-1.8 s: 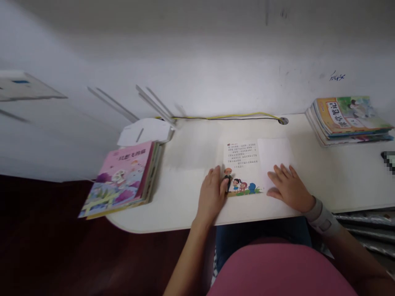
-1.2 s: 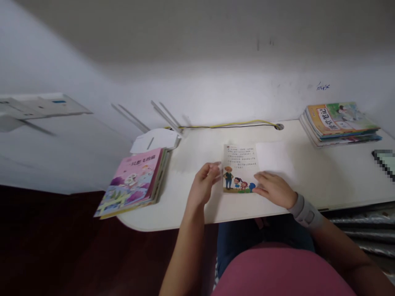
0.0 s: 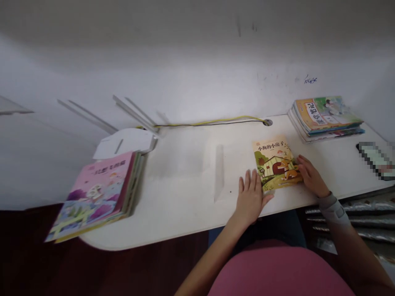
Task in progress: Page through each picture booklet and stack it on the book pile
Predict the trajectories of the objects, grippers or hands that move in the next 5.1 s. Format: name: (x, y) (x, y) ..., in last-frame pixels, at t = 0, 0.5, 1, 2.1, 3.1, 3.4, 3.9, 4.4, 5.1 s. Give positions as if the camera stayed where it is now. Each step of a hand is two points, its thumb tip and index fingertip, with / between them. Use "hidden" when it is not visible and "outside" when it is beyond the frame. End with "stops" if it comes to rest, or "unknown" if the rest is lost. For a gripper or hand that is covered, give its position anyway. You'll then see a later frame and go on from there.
yellow picture booklet: (276, 163) (271, 160) (268, 164) (266, 166) (268, 167) (268, 168) (267, 167) stops
clear plastic book cover: (253, 168) (253, 167) (244, 167) (243, 169) (246, 171) stops
left hand: (271, 194)/(260, 175) (267, 196)/(260, 176) (236, 174)/(228, 159) (240, 177)/(228, 161) (240, 179)/(228, 160) (241, 181)/(232, 160) (244, 183)/(234, 162) (244, 184)/(233, 163) (236, 177)/(224, 158)
right hand: (299, 166)/(295, 157) (281, 148)/(279, 131) (239, 160)/(234, 153) (246, 150)/(248, 144) (246, 153)/(247, 147) (244, 155)/(243, 150) (248, 154)/(239, 152) (240, 159)/(233, 148) (247, 168)/(245, 152)

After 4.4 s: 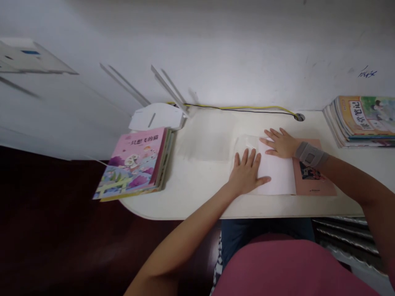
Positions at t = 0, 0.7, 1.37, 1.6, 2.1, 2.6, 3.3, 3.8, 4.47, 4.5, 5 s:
yellow picture booklet: (294, 165) (293, 167) (289, 168) (288, 168) (287, 169) (286, 174) (289, 172) (284, 161) (285, 155) stops
clear plastic book cover: (275, 165) (276, 166) (277, 167) (278, 168) (281, 168) (283, 175) (289, 172) (284, 161) (285, 153) stops
left hand: (271, 179)/(260, 154) (263, 170)/(252, 148) (232, 165)/(227, 149) (232, 166)/(227, 150) (235, 168)/(234, 167) (237, 172)/(234, 180) (278, 179)/(271, 157) (268, 136)/(263, 139) (264, 132)/(262, 133) (264, 132)/(262, 133) (287, 143)/(279, 132)
right hand: (266, 152)/(260, 139) (275, 163)/(274, 146) (276, 171)/(277, 147) (272, 175)/(273, 150) (265, 177)/(268, 153) (267, 208)/(272, 181) (313, 173)/(307, 171) (314, 158)/(314, 159) (308, 133)/(306, 134) stops

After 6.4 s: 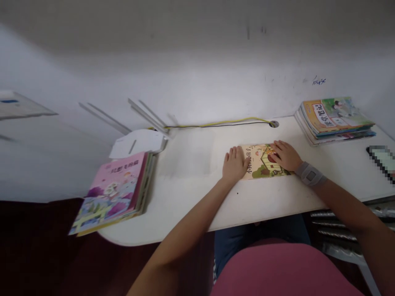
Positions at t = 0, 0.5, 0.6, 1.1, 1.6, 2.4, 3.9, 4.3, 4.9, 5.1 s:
yellow picture booklet: (265, 161) (265, 160) (264, 159) (263, 159) (264, 162) (264, 164) (334, 113) stops
clear plastic book cover: (265, 161) (265, 160) (264, 159) (263, 159) (264, 162) (264, 164) (334, 113) stops
left hand: (248, 158)/(238, 148) (246, 147)/(243, 138) (246, 147)/(245, 141) (242, 143)/(238, 149) (243, 148)/(240, 147) (246, 162)/(242, 163) (312, 110)/(307, 104) (248, 147)/(249, 147) (198, 164)/(197, 161) (190, 164)/(192, 158)
right hand: (272, 155)/(270, 145) (272, 152)/(272, 141) (274, 150)/(274, 139) (285, 139)/(284, 139) (281, 144)/(281, 146) (281, 144)/(281, 146) (282, 143)/(279, 143) (282, 144)/(280, 145) (284, 147)/(282, 148) (285, 147)/(282, 148)

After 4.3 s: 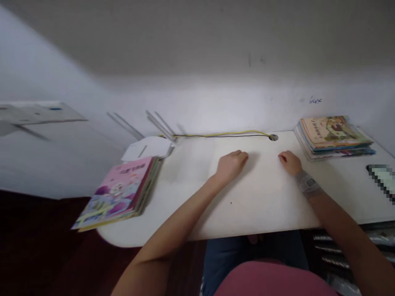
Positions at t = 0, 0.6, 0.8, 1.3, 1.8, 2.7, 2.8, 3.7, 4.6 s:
pink picture booklet: (117, 190) (117, 190) (117, 190) (117, 190) (117, 190) (117, 190) (115, 193) (162, 153) (222, 184)
clear plastic book cover: (188, 162) (190, 163) (194, 161) (244, 142) (250, 182) (245, 181) stops
left hand: (246, 158)/(247, 158) (198, 171)/(198, 168) (191, 171)/(193, 166) (213, 163)/(215, 160) (209, 196)/(214, 191) (188, 188)/(185, 175) (157, 187)/(144, 178) (123, 190)/(122, 176) (203, 198)/(194, 188)
right hand: (280, 157)/(278, 158) (282, 160)/(280, 161) (283, 160)/(281, 161) (249, 179)/(258, 156) (265, 203)/(263, 188) (252, 212)/(244, 198) (238, 228)/(230, 208) (221, 234)/(218, 207) (264, 205)/(262, 191)

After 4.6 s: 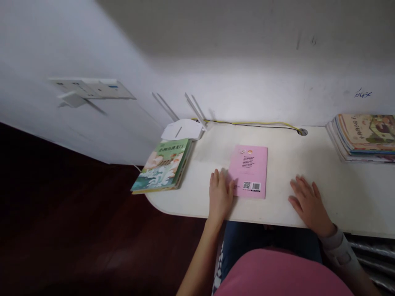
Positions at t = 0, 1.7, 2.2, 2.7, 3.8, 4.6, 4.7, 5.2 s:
pink picture booklet: (248, 171) (268, 170) (265, 173) (266, 171) (268, 173) stops
clear plastic book cover: (267, 174) (267, 174) (267, 174) (279, 175) stops
left hand: (233, 181)/(224, 170) (267, 194)/(276, 179) (282, 197)/(291, 186) (276, 194)/(288, 186) (290, 199)/(297, 188) (286, 200)/(295, 191) (287, 200)/(296, 191) (292, 201)/(299, 192)

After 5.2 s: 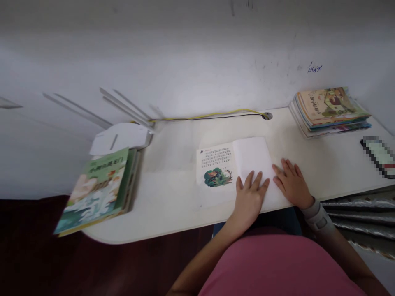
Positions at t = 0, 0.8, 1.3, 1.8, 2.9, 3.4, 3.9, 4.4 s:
pink picture booklet: (236, 171) (238, 168) (241, 166) (244, 165) (248, 163) stops
left hand: (263, 190)/(269, 180) (262, 191)/(269, 181) (264, 190)/(271, 181) (266, 187)/(273, 175) (257, 188)/(255, 168) (223, 184)/(210, 167) (226, 184)/(211, 169) (228, 183)/(213, 170)
right hand: (275, 179)/(273, 166) (274, 180)/(272, 166) (275, 180)/(273, 166) (275, 179)/(273, 166) (274, 195)/(273, 182) (254, 201)/(253, 179) (256, 199)/(256, 179) (257, 198)/(257, 179)

